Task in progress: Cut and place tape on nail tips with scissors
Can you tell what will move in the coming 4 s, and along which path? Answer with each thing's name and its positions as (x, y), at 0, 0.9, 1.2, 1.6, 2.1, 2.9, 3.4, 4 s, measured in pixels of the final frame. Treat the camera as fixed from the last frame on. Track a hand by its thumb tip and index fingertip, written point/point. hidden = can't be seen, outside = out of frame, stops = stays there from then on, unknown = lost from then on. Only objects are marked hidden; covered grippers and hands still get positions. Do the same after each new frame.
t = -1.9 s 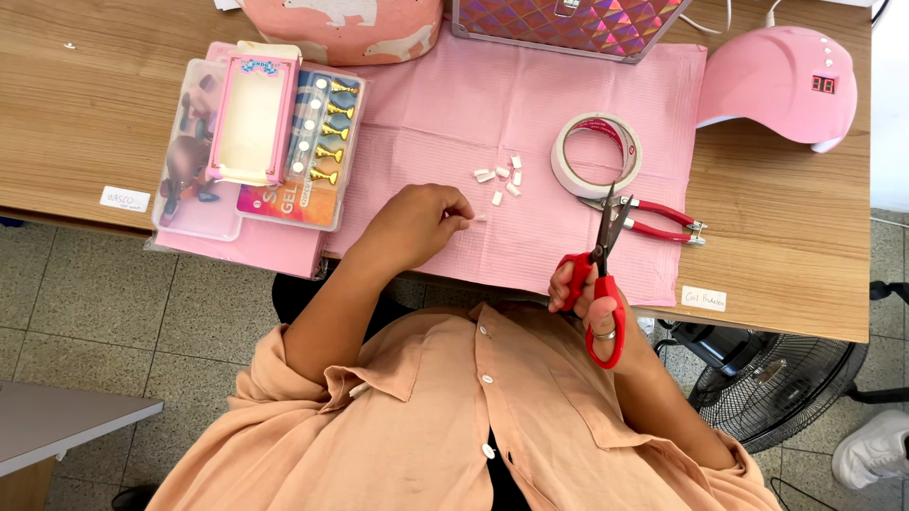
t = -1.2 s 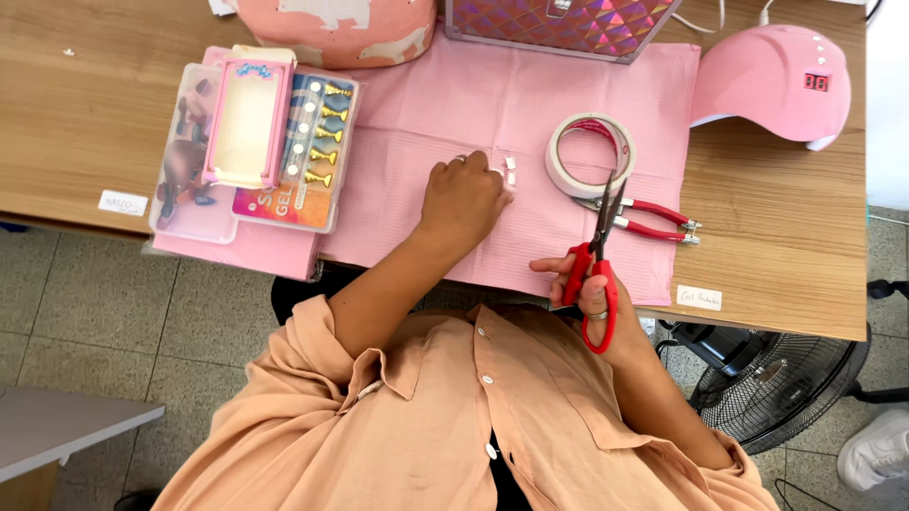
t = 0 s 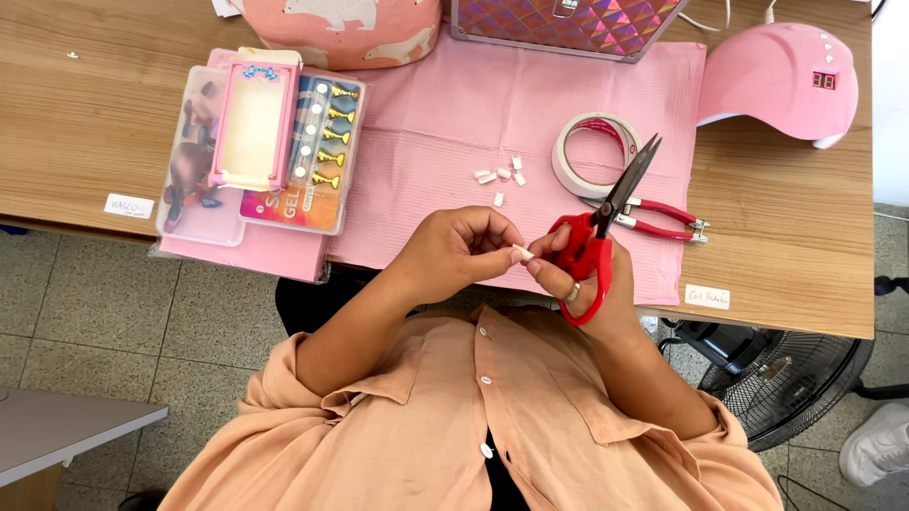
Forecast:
red-handled scissors: (599, 230) (536, 297) (550, 291) (600, 239) (570, 256) (538, 301) (540, 302) (591, 271)
small nail tip with white tape: (523, 253) (520, 256) (517, 259) (518, 270) (517, 255) (514, 263) (519, 265) (466, 203)
left hand: (515, 257)/(518, 245) (512, 261)/(515, 246) (512, 262)/(515, 250) (518, 280)/(528, 256) (513, 256)/(518, 260) (510, 265)/(512, 266) (514, 267)/(516, 268) (458, 203)/(466, 199)
right hand: (529, 266)/(552, 247) (547, 344)/(507, 321) (550, 321)/(520, 314) (520, 285)/(549, 261) (508, 290)/(531, 266) (516, 348)/(530, 305) (552, 356)/(518, 324) (581, 321)/(560, 286)

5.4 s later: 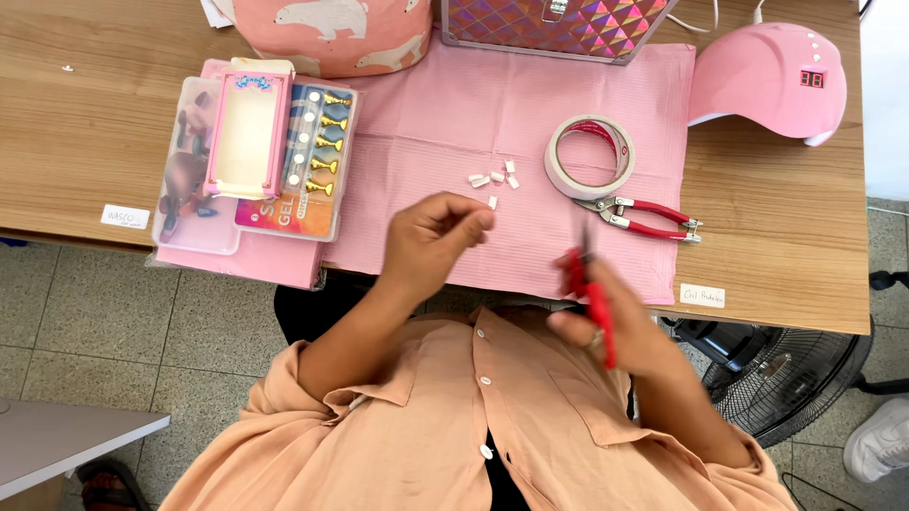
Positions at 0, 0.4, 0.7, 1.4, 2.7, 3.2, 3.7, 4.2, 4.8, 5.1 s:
red-handled scissors: (588, 281) (762, 222) (738, 219) (723, 220) stops
red-handled nail tip clippers: (643, 219) (643, 219) (643, 219) (640, 214) (830, 249) stops
left hand: (490, 217)/(488, 209) (443, 192)/(443, 198) (449, 197)/(446, 199) (448, 195)/(449, 192) (452, 236)/(448, 210) (452, 228)/(458, 208) (477, 182)/(478, 168) (457, 179)/(463, 163) (448, 198)/(451, 183) (464, 199)/(465, 182)
right hand: (549, 326)/(553, 264) (742, 238)/(762, 278) (715, 241)/(758, 250) (633, 241)/(644, 201) (771, 226)/(798, 209) (485, 227)/(489, 223) (505, 224)/(505, 220) (498, 185)/(501, 176) (486, 189)/(482, 177) (491, 195)/(487, 190)

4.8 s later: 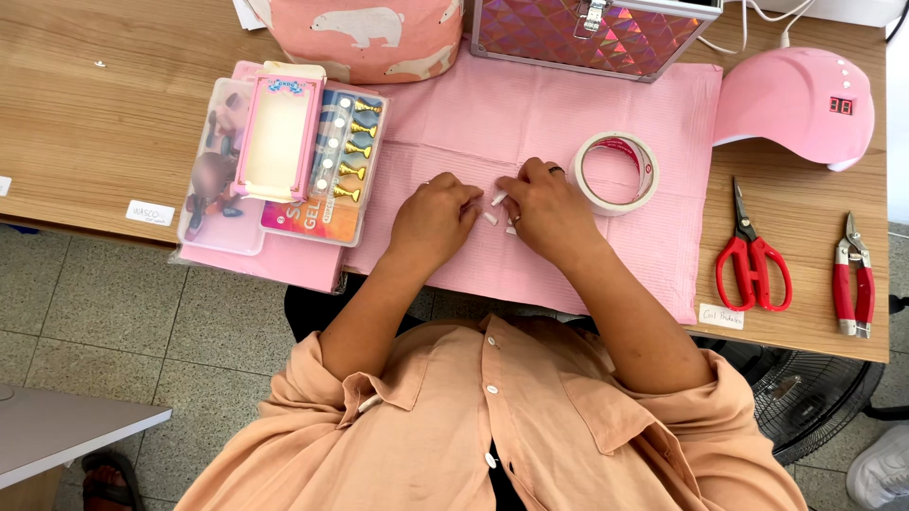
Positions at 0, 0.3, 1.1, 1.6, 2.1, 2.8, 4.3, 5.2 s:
red-handled scissors: (747, 244) (747, 244) (747, 244) (747, 244) (747, 244) (706, 308) (550, 337) (551, 317)
small nail tip with white tape: hidden hidden (523, 219) (525, 232) (537, 232) (565, 279) (539, 294) (527, 280)
left hand: (473, 208)/(476, 193) (489, 210)/(490, 193) (518, 226)/(520, 223) (520, 236)/(520, 232) (524, 229)/(524, 236) (549, 275)/(544, 284) (527, 294)/(516, 304) (515, 282)/(513, 283)
right hand: (510, 201)/(506, 188) (515, 207)/(511, 202) (533, 218)/(537, 196) (528, 237)/(532, 238) (750, 255)/(775, 255) (620, 345)/(631, 311) (558, 410)/(520, 353) (532, 379)/(517, 340)

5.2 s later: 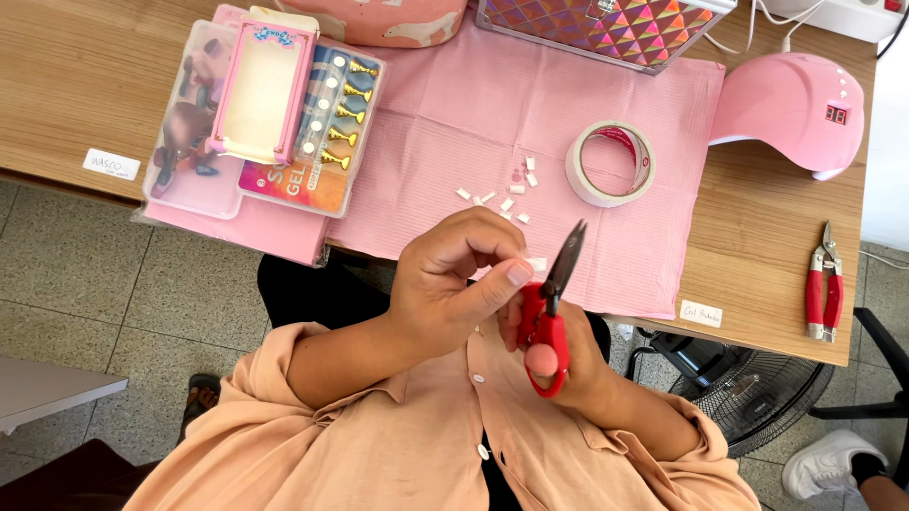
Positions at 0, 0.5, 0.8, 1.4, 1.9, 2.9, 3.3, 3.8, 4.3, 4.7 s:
red-handled scissors: (548, 305) (693, 303) (673, 292) (578, 294) (539, 306) (535, 304) (532, 299) (538, 304) (535, 296) (543, 297)
small nail tip with white tape: (535, 264) (544, 272) (546, 269) (526, 253) (525, 250) (519, 246) (519, 248) (523, 248) (518, 244) (514, 236)
left hand: (522, 265)/(520, 266) (533, 259)/(535, 273) (539, 262)/(535, 271) (524, 253)/(529, 263) (524, 249)/(526, 255) (518, 244)/(516, 252) (518, 242)/(517, 253) (519, 245)/(519, 253) (516, 242)/(515, 252) (514, 233)/(514, 245)
right hand: (527, 367)/(510, 327) (550, 293)/(610, 280) (549, 284)/(601, 274) (541, 334)/(540, 285) (534, 364)/(500, 318) (533, 353)/(506, 321) (525, 344)/(511, 330) (541, 359)/(505, 316) (523, 334)/(523, 336) (555, 371)/(516, 328)

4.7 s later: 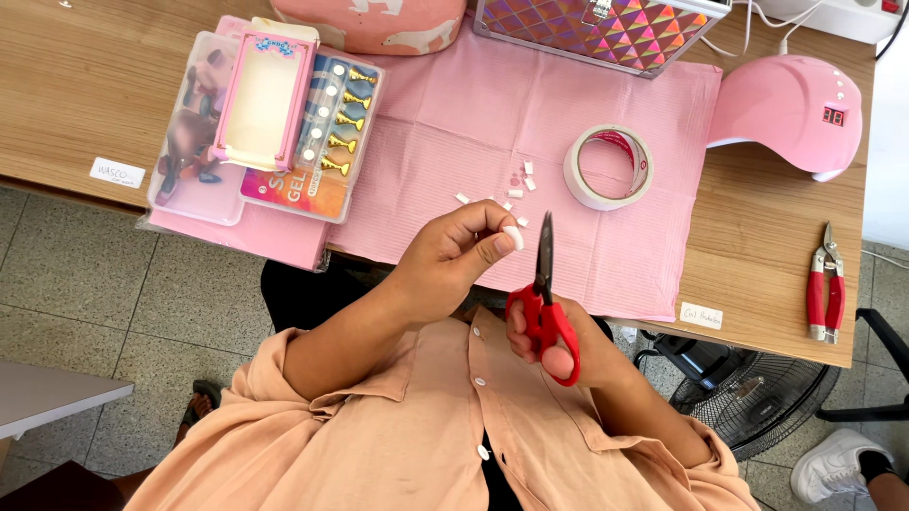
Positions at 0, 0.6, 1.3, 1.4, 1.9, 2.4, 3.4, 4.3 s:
red-handled scissors: (543, 298) (737, 244) (761, 251) stops
small nail tip with white tape: (513, 237) (478, 176) stops
small nail tip with white tape: (462, 199) (462, 199) (462, 199) (462, 199) (462, 199) (488, 206) (500, 227) (494, 212)
left hand: (512, 235)/(513, 247) (481, 189)/(473, 187) (478, 163)/(491, 165) (475, 172)/(497, 178) (480, 174)/(489, 174) (476, 216)/(477, 202) (504, 233)/(509, 221) (488, 205)/(498, 203)
right hand: (554, 371)/(516, 329) (698, 252)/(748, 263) (747, 272)/(780, 275) (742, 274)/(775, 281) (616, 227)/(618, 219) (501, 209)/(504, 203) (507, 232)/(510, 219) (501, 222)/(503, 212)

